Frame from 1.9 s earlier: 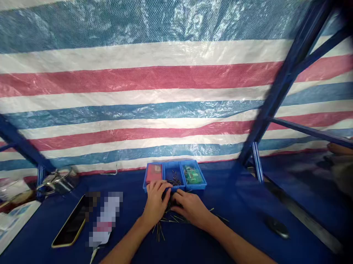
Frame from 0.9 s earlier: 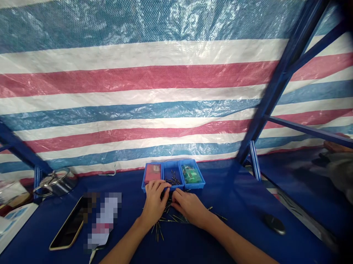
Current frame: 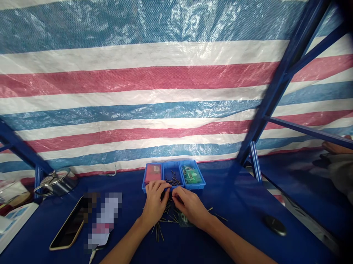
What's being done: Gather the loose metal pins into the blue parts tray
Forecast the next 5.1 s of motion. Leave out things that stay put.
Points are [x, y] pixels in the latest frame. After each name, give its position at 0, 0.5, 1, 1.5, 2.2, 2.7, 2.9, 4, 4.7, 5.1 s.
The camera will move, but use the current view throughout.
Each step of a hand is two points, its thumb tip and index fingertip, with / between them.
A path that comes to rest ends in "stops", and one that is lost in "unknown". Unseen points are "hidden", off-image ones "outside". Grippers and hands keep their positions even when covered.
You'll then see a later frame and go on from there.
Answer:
small bunch of thin metal pins: [173, 197] [175, 191] [175, 193] [176, 191] [177, 185] [176, 191] [176, 192] [176, 191] [176, 185] [175, 190]
right hand: [176, 197]/[174, 200] [177, 193]/[171, 190] [177, 192]/[174, 196] [176, 191]/[178, 194] [181, 187]/[176, 187] [179, 190]/[179, 191] [178, 190]/[180, 192] [177, 189]/[180, 193] [179, 187]/[175, 188] [176, 190]/[178, 191]

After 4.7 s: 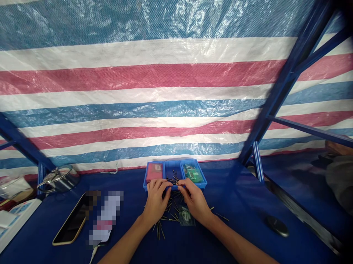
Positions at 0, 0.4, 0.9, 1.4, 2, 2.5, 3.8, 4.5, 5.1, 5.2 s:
right hand: [181, 186]/[177, 187] [178, 188]/[179, 190] [177, 189]/[180, 192] [177, 190]/[180, 193] [179, 188]/[175, 190] [182, 185]/[178, 185] [179, 189]/[175, 184] [173, 207]/[174, 210] [175, 197]/[175, 201] [175, 197]/[176, 201]

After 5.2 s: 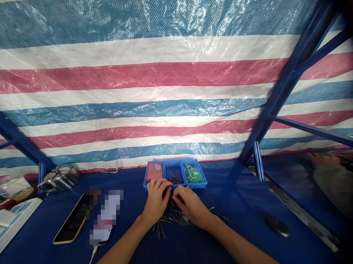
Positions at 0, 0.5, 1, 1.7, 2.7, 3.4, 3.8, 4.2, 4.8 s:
small bunch of thin metal pins: [173, 196] [174, 192] [173, 193] [174, 191] [176, 188] [176, 189] [175, 192] [175, 192] [176, 188]
right hand: [176, 197]/[176, 201] [178, 192]/[178, 196] [176, 194]/[171, 194] [178, 191]/[175, 192] [180, 189]/[175, 187] [178, 189]/[179, 190] [177, 192]/[179, 193] [177, 192]/[179, 195] [179, 188]/[175, 191]

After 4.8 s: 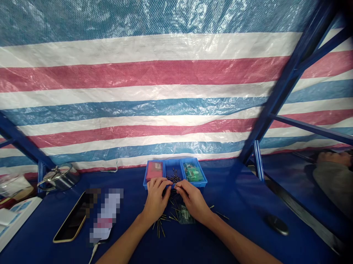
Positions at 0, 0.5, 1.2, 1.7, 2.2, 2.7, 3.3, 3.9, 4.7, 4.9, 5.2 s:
right hand: [179, 187]/[175, 190] [179, 187]/[175, 189] [177, 191]/[179, 192] [177, 191]/[180, 193] [178, 186]/[175, 190] [182, 184]/[180, 184] [183, 182]/[178, 181] [184, 182]/[178, 180] [169, 213]/[177, 200] [174, 204]/[177, 200] [178, 199]/[178, 200]

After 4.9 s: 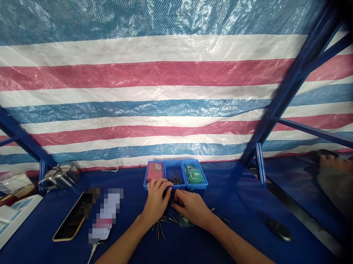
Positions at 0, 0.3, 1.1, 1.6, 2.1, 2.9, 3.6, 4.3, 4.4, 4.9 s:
small bunch of thin metal pins: hidden [175, 200] [176, 190] [177, 187] [179, 186] [178, 186] [177, 190] [177, 187] [178, 186] [173, 193]
right hand: [174, 205]/[177, 201] [178, 200]/[178, 202] [180, 193]/[179, 195] [180, 190]/[174, 185] [182, 186]/[180, 189] [181, 186]/[178, 189] [177, 190]/[182, 194] [181, 187]/[177, 191] [181, 187]/[176, 187] [175, 193]/[172, 197]

